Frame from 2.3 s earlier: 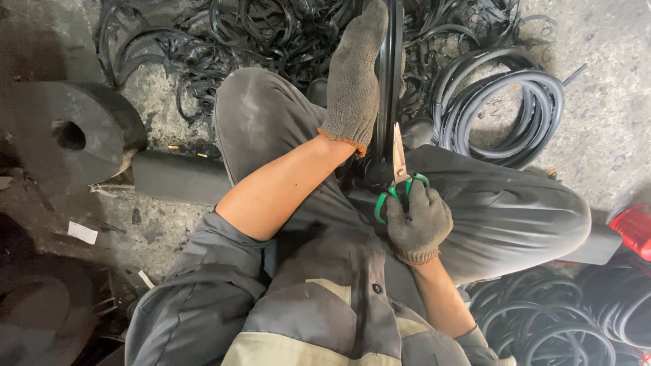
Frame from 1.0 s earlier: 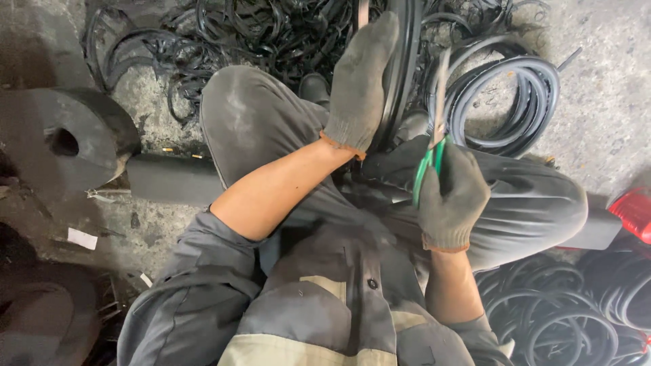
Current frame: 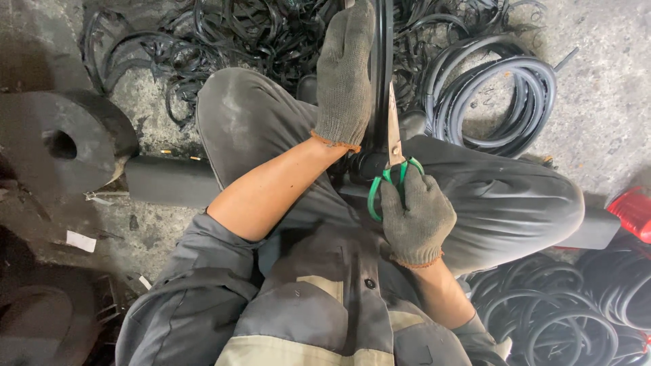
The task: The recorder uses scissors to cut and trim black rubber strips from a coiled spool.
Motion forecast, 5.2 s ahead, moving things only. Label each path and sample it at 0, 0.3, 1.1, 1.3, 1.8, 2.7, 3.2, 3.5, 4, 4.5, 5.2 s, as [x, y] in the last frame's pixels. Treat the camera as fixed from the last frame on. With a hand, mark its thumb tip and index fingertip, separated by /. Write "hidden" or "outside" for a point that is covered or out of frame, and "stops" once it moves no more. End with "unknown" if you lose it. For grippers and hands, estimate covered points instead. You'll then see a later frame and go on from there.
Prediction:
green-handled scissors: [396, 157] [400, 150] [445, 89] [432, 127] [396, 156] [422, 118] [404, 158] [395, 158] [392, 145] [388, 138] [391, 129]
black rubber strip coil: [379, 67] [387, 66] [391, 58] [388, 61] [378, 57] [403, 48] [383, 52] [377, 52] [370, 50] stops
left hand: [368, 39]/outside [372, 30]/[383, 22] [380, 35]/[391, 23] [376, 26]/[387, 20] [360, 6]/[377, 17] [389, 33]/[395, 18] [373, 8]/[387, 13] [360, 4]/[380, 7] [352, 1]/outside [347, 0]/[368, 1] outside
right hand: [384, 183]/[404, 170] [388, 179]/[407, 170] [443, 117]/[449, 105] [431, 149]/[437, 129] [390, 180]/[401, 168] [415, 144]/[425, 131] [403, 181]/[414, 160] [387, 180]/[402, 171] [381, 172]/[398, 159] [382, 166]/[394, 152] [385, 158]/[396, 137]

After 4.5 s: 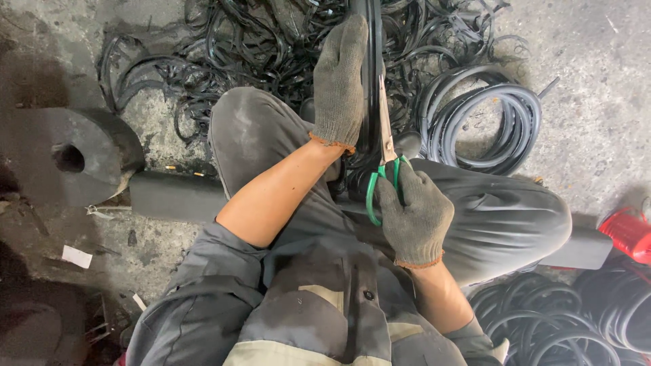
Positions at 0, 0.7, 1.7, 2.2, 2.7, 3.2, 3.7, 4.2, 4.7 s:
green-handled scissors: [389, 153] [391, 144] [419, 154] [389, 177] [391, 170] [396, 157] [432, 128] [399, 170] [394, 166]
black rubber strip coil: [371, 73] [372, 71] [397, 81] [379, 80] [378, 82] [382, 80] [393, 77] [389, 80] [380, 81]
left hand: [353, 30]/[371, 31] [356, 29]/[372, 24] [394, 49]/[403, 46] [371, 36]/[383, 40] [368, 39]/[384, 45] [373, 41]/[380, 39] [385, 59]/[389, 54] [377, 39]/[391, 43] [368, 38]/[382, 48]
right hand: [382, 178]/[394, 166] [385, 171]/[396, 151] [414, 177]/[420, 163] [385, 198]/[395, 185] [383, 193]/[397, 180] [387, 182]/[402, 175] [428, 150]/[436, 137] [395, 194]/[405, 176] [385, 190]/[399, 183]

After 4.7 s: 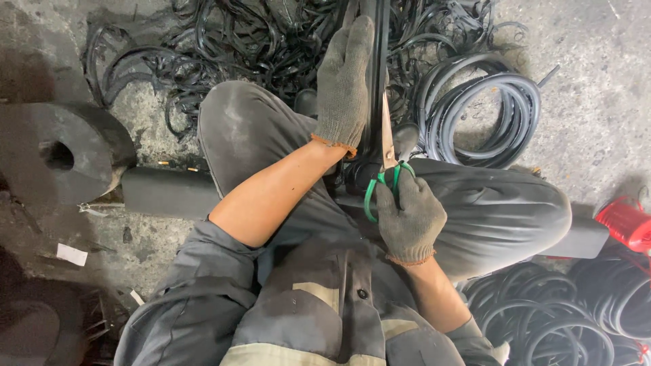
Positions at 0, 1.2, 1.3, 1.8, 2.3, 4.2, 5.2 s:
green-handled scissors: [390, 160] [394, 163] [393, 159] [408, 145] [388, 158] hidden [395, 165]
black rubber strip coil: [375, 71] [382, 78] [380, 76] [381, 66] [371, 51] [382, 69] [378, 63]
left hand: [362, 26]/[377, 37] [369, 31]/[384, 46] [369, 30]/[382, 44] [366, 42]/[374, 29] [355, 15]/[374, 27] [372, 58]/[384, 64] [362, 16]/outside
right hand: [381, 185]/[395, 177] [382, 184]/[401, 174] [382, 180]/[401, 171] [406, 166]/[418, 148] [377, 182]/[397, 171] unknown

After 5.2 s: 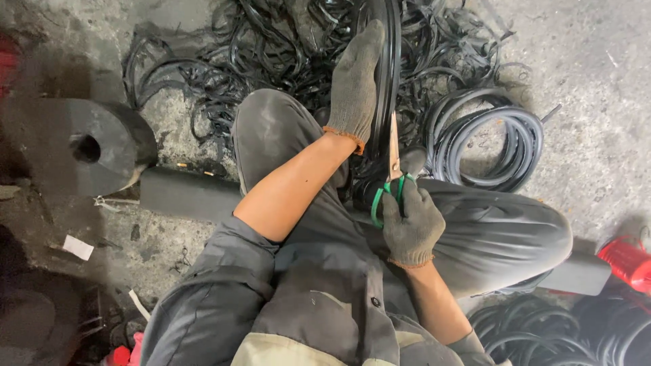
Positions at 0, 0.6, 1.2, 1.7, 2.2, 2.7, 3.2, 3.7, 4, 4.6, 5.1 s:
green-handled scissors: [395, 173] [400, 141] [437, 135] [453, 106] [436, 154] [422, 173] [417, 149] [411, 170] [401, 172] [398, 169] [401, 157]
black rubber strip coil: [384, 79] [386, 76] [390, 80] [394, 87] [394, 72] [391, 49] [376, 38] [391, 58] [386, 67] [382, 77] [384, 76]
left hand: [373, 37]/[383, 25] [373, 37]/[385, 32] [375, 52]/[383, 43] [436, 104]/[411, 56] [391, 60]/[381, 62] [388, 29]/[393, 7] [375, 40]/[380, 26] [378, 27]/[386, 18] [371, 23]/[382, 16] [367, 31]/[372, 17] [370, 28]/[381, 16]
right hand: [387, 194]/[403, 179] [391, 164]/[406, 160] [434, 153]/[440, 142] [438, 124]/[446, 115] [422, 184]/[429, 167] [416, 193]/[427, 176] [418, 173]/[425, 156] [403, 192]/[417, 174] [393, 195]/[409, 180] [387, 190]/[406, 178] [390, 182]/[407, 177]

